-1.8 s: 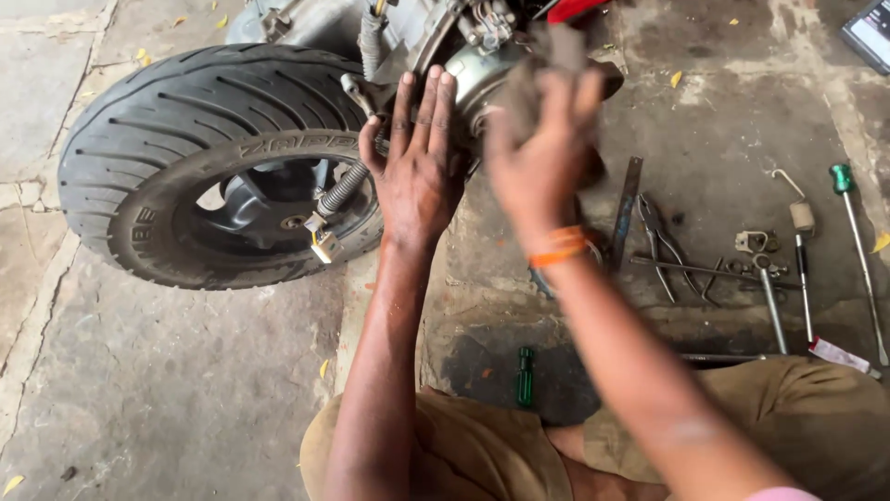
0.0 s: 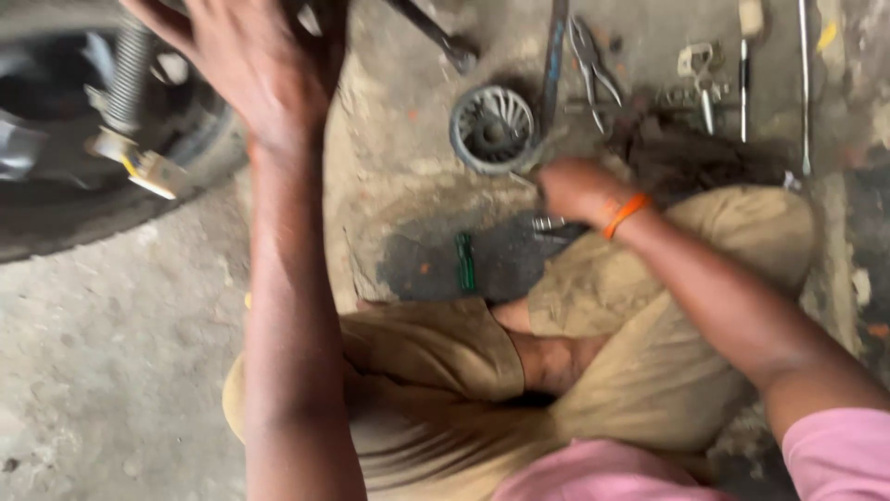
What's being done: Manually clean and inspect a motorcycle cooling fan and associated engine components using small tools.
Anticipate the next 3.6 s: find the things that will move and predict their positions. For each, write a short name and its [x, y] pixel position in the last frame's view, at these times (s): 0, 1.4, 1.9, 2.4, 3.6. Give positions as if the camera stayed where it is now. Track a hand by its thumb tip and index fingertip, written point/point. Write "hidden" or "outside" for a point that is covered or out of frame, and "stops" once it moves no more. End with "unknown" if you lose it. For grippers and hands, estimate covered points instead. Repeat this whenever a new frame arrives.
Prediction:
blue-streaked hacksaw blade: [553, 63] [512, 1] outside outside outside
right hand: [556, 191]/[557, 183] [551, 87]/[557, 81] outside outside outside

